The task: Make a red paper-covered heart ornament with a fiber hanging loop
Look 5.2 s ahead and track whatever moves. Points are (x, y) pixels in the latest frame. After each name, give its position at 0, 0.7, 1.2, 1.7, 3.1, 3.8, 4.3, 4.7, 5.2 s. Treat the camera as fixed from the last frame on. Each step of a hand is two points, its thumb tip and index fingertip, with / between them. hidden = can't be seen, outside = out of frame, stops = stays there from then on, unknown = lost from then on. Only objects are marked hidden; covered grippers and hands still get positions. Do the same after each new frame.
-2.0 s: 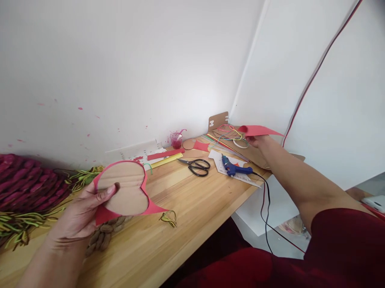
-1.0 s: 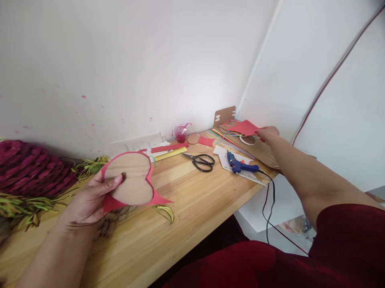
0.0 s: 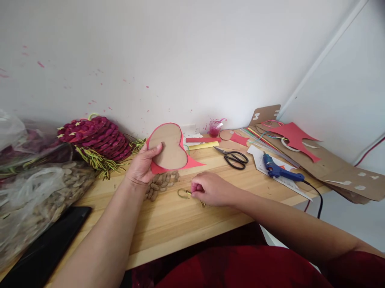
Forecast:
heart-shaped cardboard cutout: (168, 146) (191, 174) (192, 170) (195, 176) (198, 190) stops
small red paper piece with rounded edge: (170, 154) (196, 179) (198, 174) (199, 181) (202, 195) stops
yellow-green fiber strand: (189, 194) (198, 175) (206, 155) stops
left hand: (165, 146)/(161, 135) (195, 168)/(192, 159) (196, 165)/(192, 154) (183, 152)/(188, 153) (176, 147)/(175, 148) (177, 150)/(176, 148) (175, 149)/(174, 145) (174, 150)/(174, 143) (182, 156)/(182, 151)
right hand: (195, 194)/(195, 196) (205, 156)/(207, 155) (202, 162)/(201, 165) (202, 168)/(203, 171) (210, 154)/(219, 162) (212, 154)/(212, 156) stops

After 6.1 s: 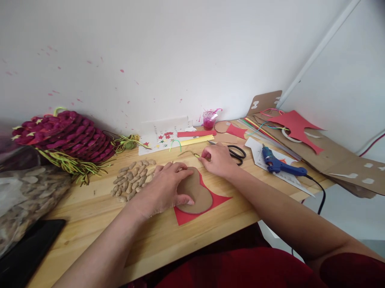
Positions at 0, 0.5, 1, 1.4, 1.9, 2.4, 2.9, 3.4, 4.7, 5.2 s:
heart-shaped cardboard cutout: (194, 192) (194, 192) (191, 192) (193, 190) (195, 193) (195, 195) (201, 196) (195, 165) (189, 192) (188, 192)
small red paper piece with rounded edge: (194, 201) (194, 201) (194, 201) (191, 200) (189, 200) (187, 200) (182, 196) (192, 204) stops
left hand: (192, 201)/(195, 174) (192, 201)/(196, 175) (183, 204)/(190, 169) (176, 198)/(190, 168) (178, 197)/(190, 169) (177, 197)/(189, 175) (176, 198)/(186, 176) (184, 186)/(190, 168) (184, 179)/(186, 166) (183, 178)/(183, 166)
right hand: (200, 158)/(203, 159) (200, 157)/(203, 156) (198, 159)/(205, 164) (195, 173)/(195, 166) (196, 180)/(199, 169) (198, 192)/(198, 169) (209, 173)/(204, 165) (215, 178)/(220, 169) (210, 219)/(206, 210) (209, 219)/(206, 211)

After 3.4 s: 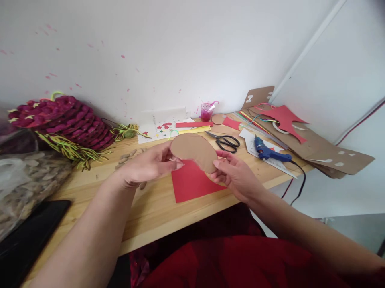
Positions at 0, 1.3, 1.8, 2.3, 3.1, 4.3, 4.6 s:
heart-shaped cardboard cutout: (194, 150) (188, 177) (188, 177) (188, 178) (189, 179) (206, 151) (212, 145)
left hand: (186, 165)/(190, 152) (184, 163)/(185, 154) (183, 163)/(183, 153) (182, 164)/(182, 157) (182, 163)/(179, 161) (186, 152)/(177, 148) (189, 155)/(183, 157)
right hand: (213, 160)/(217, 154) (208, 197)/(204, 190) (207, 197)/(204, 191) (207, 197)/(205, 194) (208, 198)/(206, 195) (216, 179)/(216, 174) (228, 150)/(227, 155)

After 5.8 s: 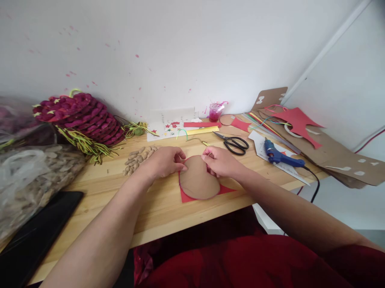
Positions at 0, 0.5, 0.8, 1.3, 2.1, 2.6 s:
heart-shaped cardboard cutout: (199, 178) (198, 180) (198, 179) (198, 180) (213, 165) (208, 163)
small red paper piece with rounded edge: (197, 184) (198, 184) (198, 183) (198, 184) (230, 146) (195, 117)
left hand: (187, 169)/(185, 161) (187, 169)/(183, 162) (189, 171)/(182, 166) (191, 169)/(188, 161) (197, 152)/(199, 149) (174, 126)/(168, 126)
right hand: (203, 158)/(203, 160) (201, 177)/(204, 159) (201, 188)/(199, 160) (200, 185)/(206, 160) (226, 157)/(224, 149) (226, 164)/(219, 155)

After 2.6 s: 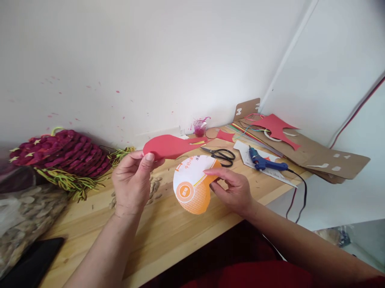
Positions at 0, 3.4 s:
heart-shaped cardboard cutout: (194, 183) (172, 164)
small red paper piece with rounded edge: (168, 147) (170, 168)
left hand: (153, 155)/(148, 155) (163, 156)/(165, 154)

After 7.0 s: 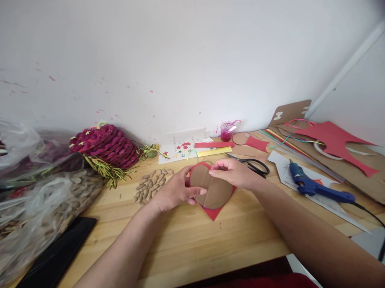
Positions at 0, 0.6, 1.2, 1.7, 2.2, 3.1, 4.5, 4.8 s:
heart-shaped cardboard cutout: (211, 186) (215, 204) (216, 205) (216, 205) (216, 203) (218, 205) (221, 217) (223, 218)
small red paper piece with rounded edge: (212, 196) (217, 203) (217, 201) (209, 184) (208, 183) (212, 182) (216, 183) (216, 181)
left hand: (208, 190)/(203, 169) (202, 216)/(209, 185) (210, 240)/(212, 186) (209, 228)/(211, 194) (203, 220)/(209, 194) (205, 220)/(210, 193) (208, 231)/(209, 200) (205, 225)/(208, 201)
right hand: (209, 172)/(211, 175) (207, 184)/(206, 185) (210, 179)/(201, 178) (212, 172)/(210, 172) (222, 175)/(222, 172) (226, 175)/(222, 175) (225, 168)/(228, 167) (225, 163)/(227, 164)

